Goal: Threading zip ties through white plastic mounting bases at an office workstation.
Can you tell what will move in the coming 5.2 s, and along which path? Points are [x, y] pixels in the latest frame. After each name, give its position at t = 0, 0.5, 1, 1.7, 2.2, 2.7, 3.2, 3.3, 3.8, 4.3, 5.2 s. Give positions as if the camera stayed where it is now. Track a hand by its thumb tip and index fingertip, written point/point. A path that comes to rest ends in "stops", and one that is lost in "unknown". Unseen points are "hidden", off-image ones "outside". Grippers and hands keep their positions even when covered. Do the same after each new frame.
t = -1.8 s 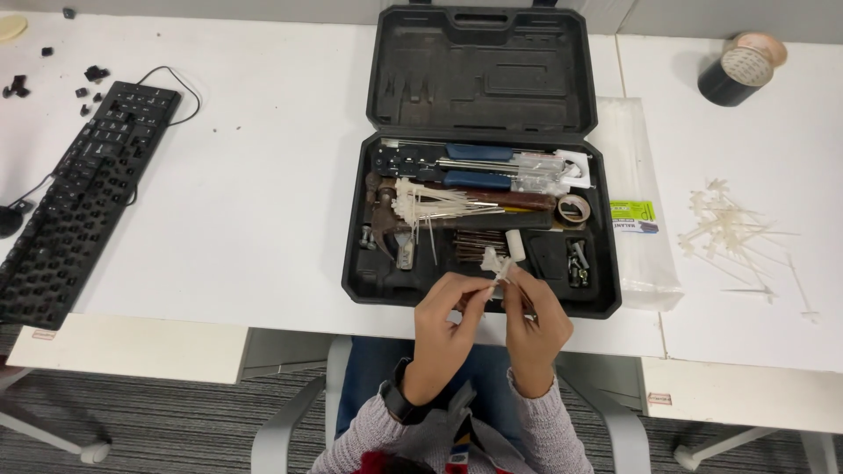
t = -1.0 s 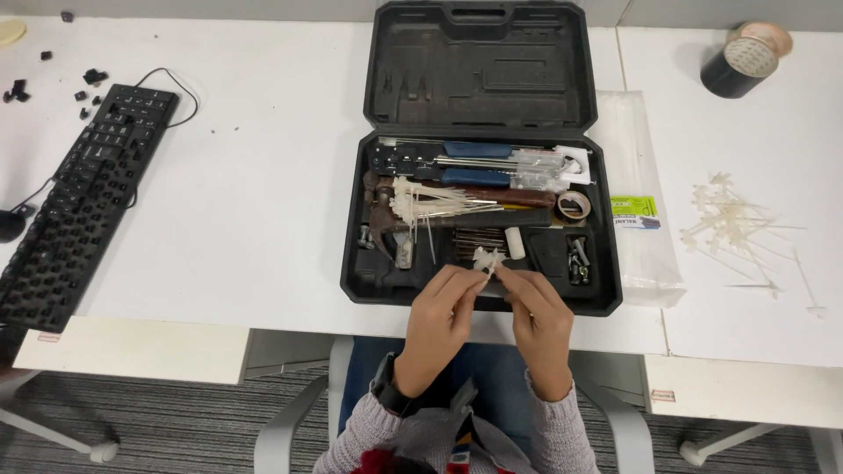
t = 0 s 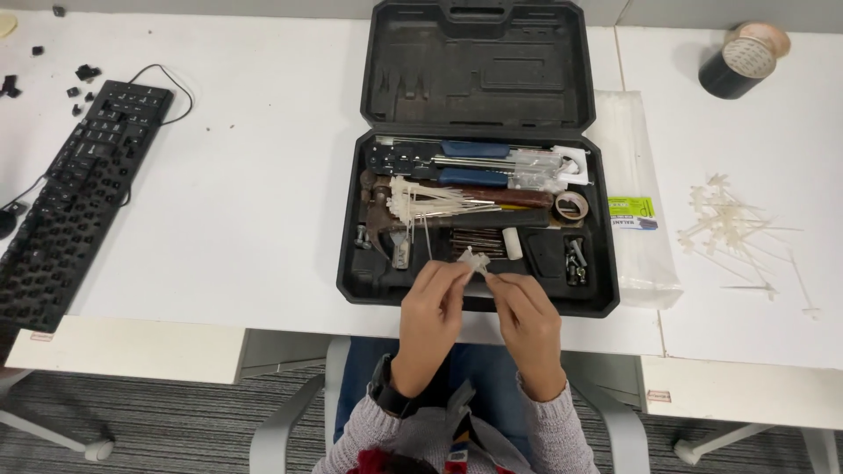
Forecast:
left hand: [463, 279]/[469, 266] [471, 284]/[466, 277] [479, 281]/[477, 267] [476, 294]/[469, 283] [477, 289]/[474, 283] [477, 285]/[474, 275] [481, 277]/[471, 277] [482, 278]/[472, 280] [482, 278]/[472, 273] [486, 300]/[485, 289] [444, 263]/[461, 226]

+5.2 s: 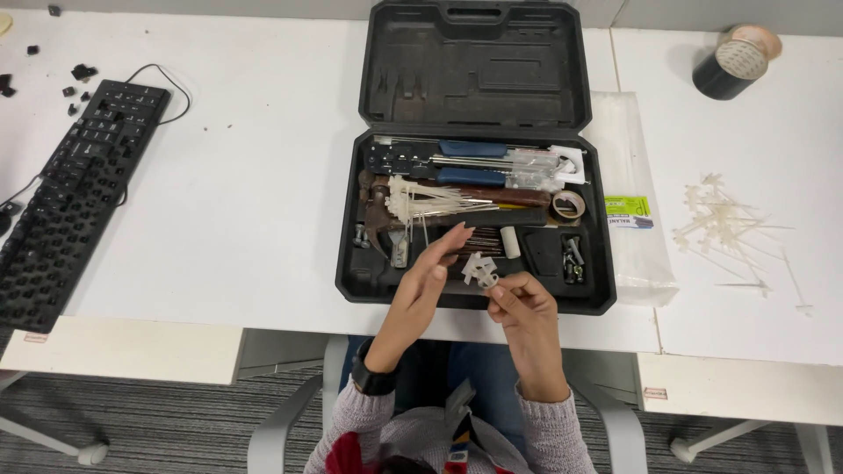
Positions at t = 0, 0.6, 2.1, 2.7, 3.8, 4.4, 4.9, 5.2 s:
bundle of white zip ties: [481, 271] [487, 282] [484, 279] [491, 276] [491, 284] [514, 289] [495, 286] [484, 281]
left hand: [444, 262]/[460, 225] [466, 300]/[487, 253] [463, 285]/[467, 277] [469, 293]/[474, 286] [467, 293]/[479, 281] [466, 303]/[464, 302] [445, 294]/[443, 293] [472, 305]/[471, 293]
right hand: [500, 287]/[497, 287] [493, 288]/[494, 293] [497, 286]/[494, 291] [507, 283]/[505, 288] [482, 300]/[481, 283] [502, 297]/[501, 298] [492, 297]/[486, 293] [488, 296]/[477, 288]

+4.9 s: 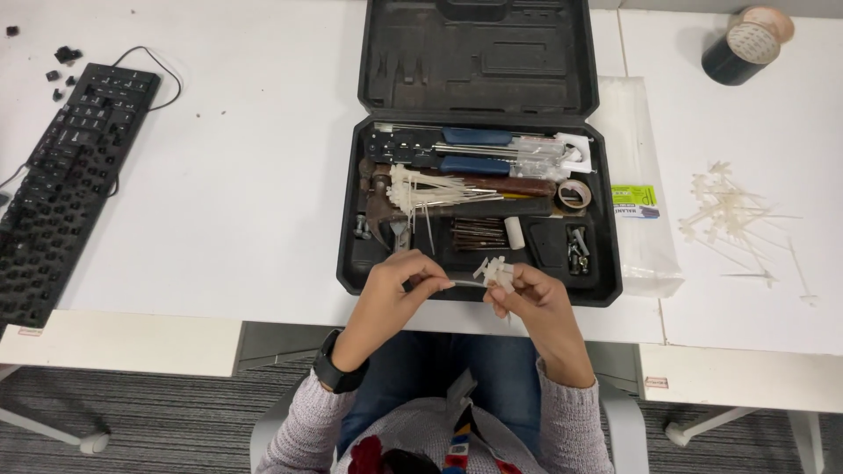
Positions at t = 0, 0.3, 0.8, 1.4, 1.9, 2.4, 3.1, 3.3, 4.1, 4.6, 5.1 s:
bundle of white zip ties: [498, 276] [486, 271] [490, 269] [499, 267] [497, 273] [494, 274] [479, 281] [478, 280] [483, 275] [489, 272] [491, 271]
left hand: [447, 285]/[445, 284] [475, 296]/[473, 284] [463, 284]/[471, 313] [492, 303]/[495, 305] [487, 311]/[492, 306] [479, 321]/[482, 259] [473, 316]/[483, 300] [474, 313]/[483, 301] [482, 311]/[455, 249] [482, 291]/[461, 249] [480, 293]/[462, 238]
right hand: [494, 287]/[489, 283] [490, 286]/[479, 278] [517, 270]/[491, 264] [506, 274]/[491, 278] [510, 277]/[494, 283] [496, 287]/[483, 290] [489, 292]/[483, 309] [488, 291]/[481, 310] [488, 285]/[477, 291] [487, 285]/[478, 283] [488, 285]/[481, 279]

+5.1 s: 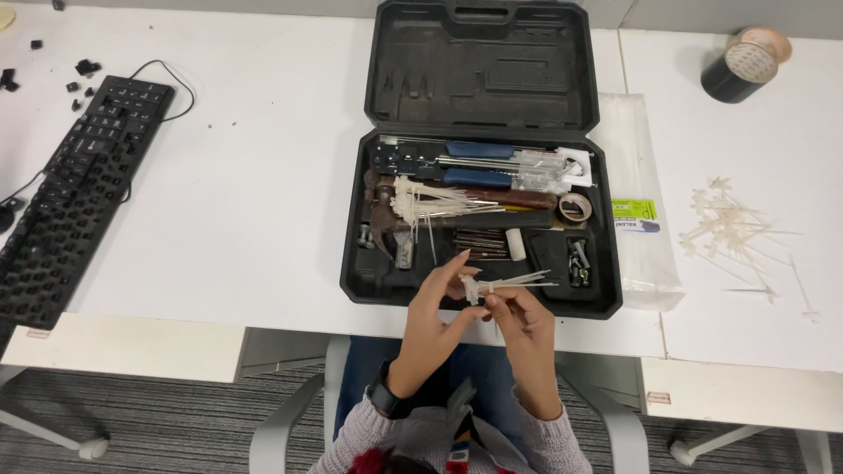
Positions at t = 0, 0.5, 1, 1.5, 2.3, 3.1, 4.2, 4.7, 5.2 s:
bundle of white zip ties: [494, 286] [470, 274] [474, 280] [458, 290] [461, 290] [450, 288] [437, 279] [437, 267] [415, 268]
left hand: [482, 307]/[465, 253] [454, 286]/[481, 287] [462, 299]/[480, 291] [447, 297]/[462, 288] [461, 301]/[476, 303] [445, 296]/[459, 301] [437, 291]/[448, 294] [428, 285]/[447, 285] [410, 275]/[423, 300]
right hand: [491, 299]/[484, 294] [475, 309]/[468, 309] [477, 309]/[469, 302] [463, 322]/[453, 321] [466, 317]/[449, 308] [458, 320]/[448, 326] [457, 294]/[455, 287] [471, 274]/[465, 286] [442, 294]/[447, 286]

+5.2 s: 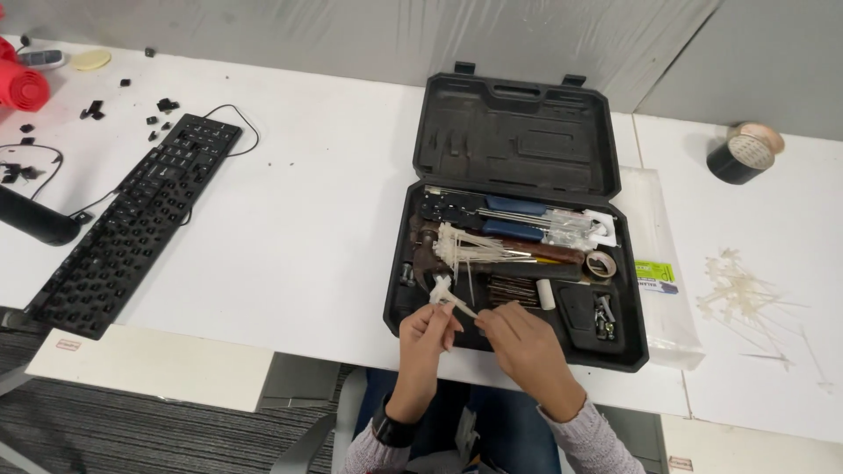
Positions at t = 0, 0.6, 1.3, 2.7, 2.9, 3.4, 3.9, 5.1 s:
bundle of white zip ties: [452, 299] [476, 294] [499, 294] [458, 228] [461, 230] stops
left hand: [447, 306]/[458, 331] [472, 314]/[485, 313] [493, 319]/[492, 323] [444, 223]/[440, 206] [445, 227]/[441, 212] [445, 229]/[442, 207] [451, 234]/[453, 200] [438, 271]/[433, 235]
right hand: [479, 325]/[484, 317] [513, 297]/[503, 304] [501, 299]/[492, 304] [510, 273]/[484, 278] [516, 277]/[497, 289] [534, 274]/[518, 285] [535, 273]/[520, 286] [730, 309]/[727, 293]

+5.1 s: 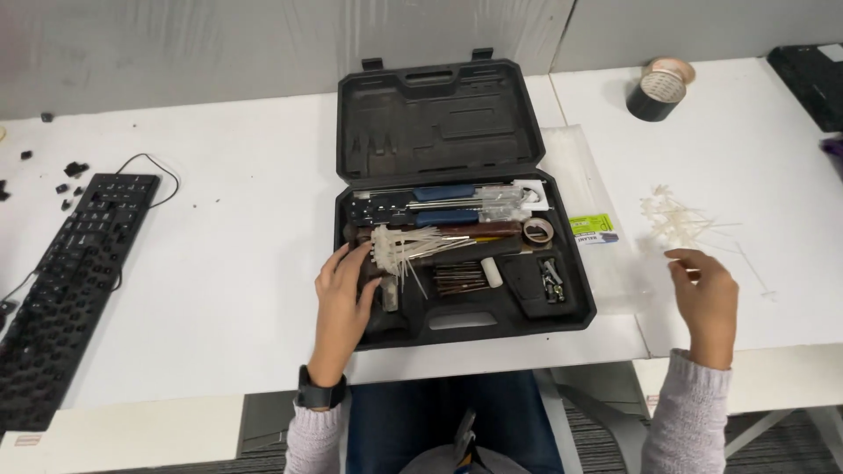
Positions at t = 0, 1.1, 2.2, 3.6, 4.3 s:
single white zip tie: hidden hidden [676, 254] [447, 267] [466, 285]
left hand: [380, 280]/[368, 245] [362, 278]/[367, 264] [342, 273]/[349, 260] [446, 280]/[458, 276] [465, 297]/[470, 289]
right hand: [668, 268]/[663, 253] [652, 265]/[656, 253] [669, 252]/[668, 251] [486, 284]/[477, 290] [466, 312]/[462, 304]

